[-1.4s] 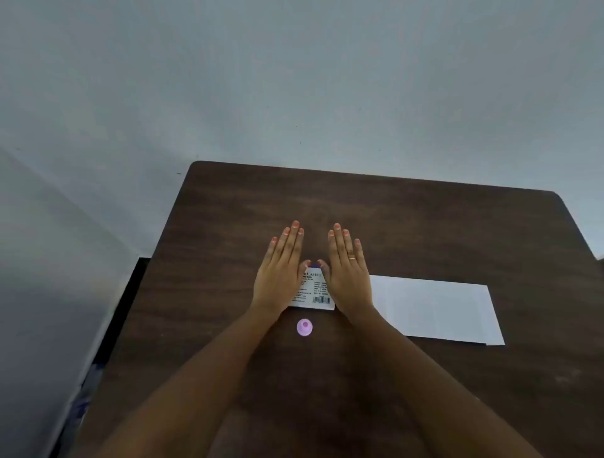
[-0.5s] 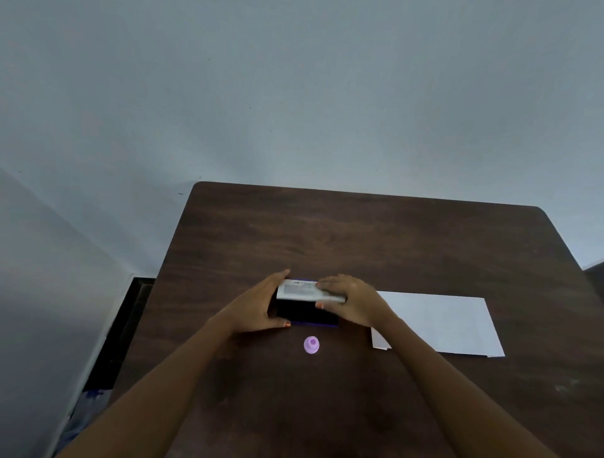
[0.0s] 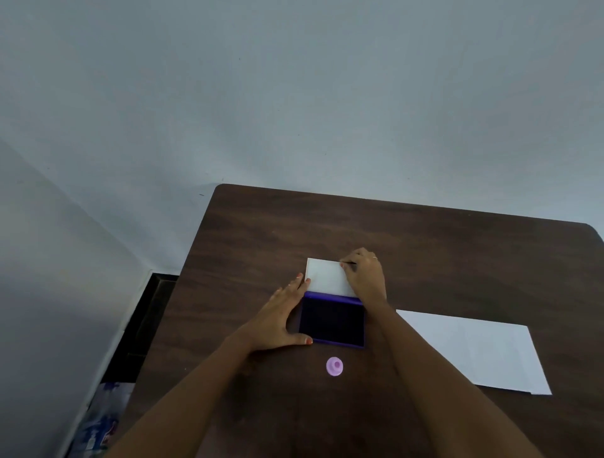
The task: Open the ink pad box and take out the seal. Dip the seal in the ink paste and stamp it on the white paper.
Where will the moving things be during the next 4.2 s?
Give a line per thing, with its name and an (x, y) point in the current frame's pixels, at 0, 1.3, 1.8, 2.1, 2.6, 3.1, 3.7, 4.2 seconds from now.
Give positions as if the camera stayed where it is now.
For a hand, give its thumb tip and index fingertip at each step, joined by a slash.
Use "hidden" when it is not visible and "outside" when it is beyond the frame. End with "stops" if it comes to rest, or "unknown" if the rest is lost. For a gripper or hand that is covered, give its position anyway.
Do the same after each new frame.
small pink stamp: (335, 365) (342, 357) (358, 352) (376, 335) (377, 321) (344, 310) (315, 304) (312, 304)
pink stamp cap with yellow smiley: (334, 371) (333, 363) (346, 358) (332, 355) (333, 363) stops
left hand: (314, 338)/(308, 276) (328, 374)/(328, 349) (350, 366)/(347, 353) (336, 364)/(336, 345) (345, 364)/(339, 339) (318, 340)/(305, 291) (322, 334)/(305, 287) (322, 334)/(305, 286)
right hand: (347, 262)/(343, 261) (336, 359)/(337, 348) (351, 353)/(346, 345) (376, 340)/(373, 331) (378, 323)/(373, 317) (346, 304)/(345, 302) (308, 299)/(316, 297) (307, 299)/(314, 295)

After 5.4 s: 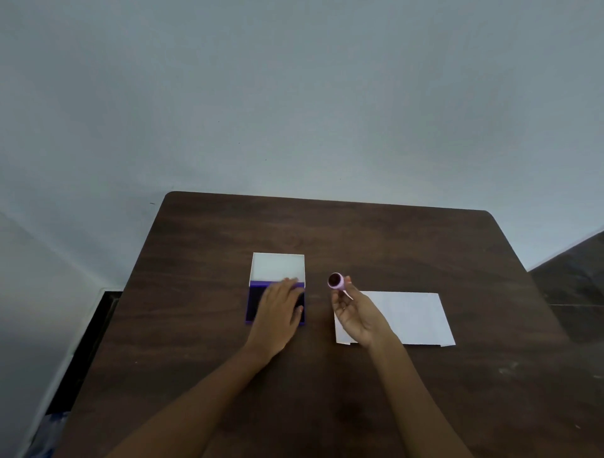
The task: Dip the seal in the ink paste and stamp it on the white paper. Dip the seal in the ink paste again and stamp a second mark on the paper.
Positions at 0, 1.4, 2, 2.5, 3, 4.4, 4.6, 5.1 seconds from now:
small pink stamp: (337, 281) (342, 296) (338, 298) (340, 297) (373, 282) (333, 289) (323, 274) (263, 293)
left hand: (301, 306)/(304, 285) (366, 356)/(355, 327) (367, 361)/(358, 327) (367, 359)/(357, 327) (367, 357)/(356, 320) (369, 357)/(357, 325) (356, 345)/(348, 317) (267, 320)/(240, 284)
right hand: (341, 279)/(336, 279) (336, 294)/(339, 288) (331, 296)/(339, 288) (333, 294)/(338, 292) (371, 280)/(368, 281) (333, 286)/(333, 282) (321, 271)/(323, 265) (263, 290)/(264, 285)

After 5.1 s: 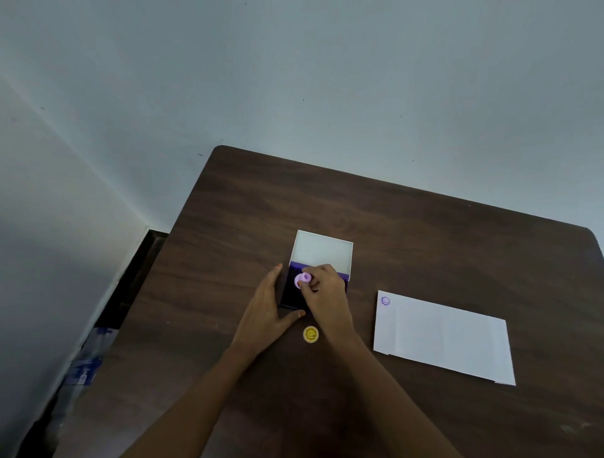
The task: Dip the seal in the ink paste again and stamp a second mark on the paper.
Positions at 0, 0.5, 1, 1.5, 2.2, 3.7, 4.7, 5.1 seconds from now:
small pink stamp: (303, 280) (298, 280) (302, 278) (397, 277) (409, 296) (385, 301) (431, 300) (430, 304)
left hand: (303, 308)/(280, 264) (304, 308)/(282, 266) (296, 311)/(281, 266) (348, 333)/(360, 317) (402, 367)/(415, 335) (402, 365)/(405, 345) (403, 367)/(414, 335) (402, 368)/(413, 334)
right hand: (304, 276)/(305, 270) (295, 277)/(297, 270) (299, 274)/(302, 269) (399, 280)/(396, 272) (408, 291)/(409, 292) (379, 296)/(385, 291) (437, 298)/(430, 296) (437, 301)/(431, 300)

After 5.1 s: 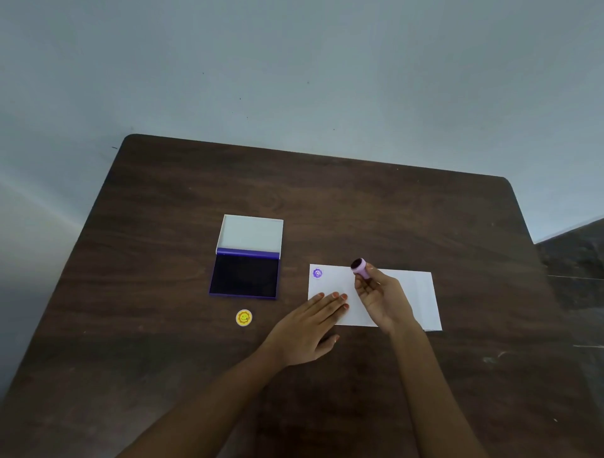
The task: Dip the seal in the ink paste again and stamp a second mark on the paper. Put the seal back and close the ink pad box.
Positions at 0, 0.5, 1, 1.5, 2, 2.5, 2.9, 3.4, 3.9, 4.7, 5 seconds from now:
purple ink pad box with white lid: (247, 257) (247, 257) (247, 257) (247, 257) (247, 257) (247, 257) (247, 257) (247, 257) (251, 256) (239, 276) (242, 274)
small pink stamp: (361, 268) (332, 272) (277, 314) (270, 309) (249, 316) (252, 321) (248, 312) (245, 319) stops
left hand: (339, 333)/(347, 299) (284, 320)/(290, 294) (247, 322)/(242, 290) (241, 311)/(247, 307) (233, 320)/(244, 311) (236, 333)/(242, 319) (221, 316)/(226, 310) (198, 288)/(204, 278) (215, 238)/(215, 226) (210, 267)/(210, 251) (213, 290)/(215, 272)
right hand: (364, 265)/(357, 264) (335, 270)/(330, 265) (280, 316)/(275, 305) (273, 311)/(270, 300) (242, 312)/(246, 305) (242, 320)/(242, 314) (242, 311)/(247, 303) (231, 329)/(242, 304) (280, 225)/(283, 225) (272, 266)/(267, 260) (270, 293)/(269, 278)

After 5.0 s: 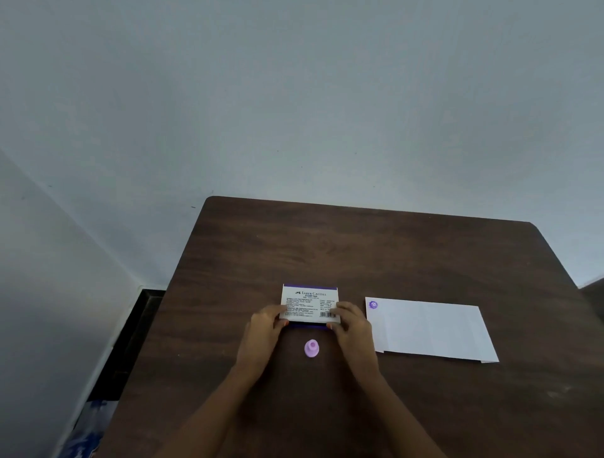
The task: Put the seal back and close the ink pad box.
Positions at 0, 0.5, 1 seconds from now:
purple ink pad box with white lid: (310, 305) (309, 306) (318, 315)
left hand: (283, 320)/(284, 304) (285, 316)/(285, 315) (323, 245)/(313, 213)
right hand: (333, 323)/(331, 310) (328, 338)/(328, 322) (352, 253)/(359, 231)

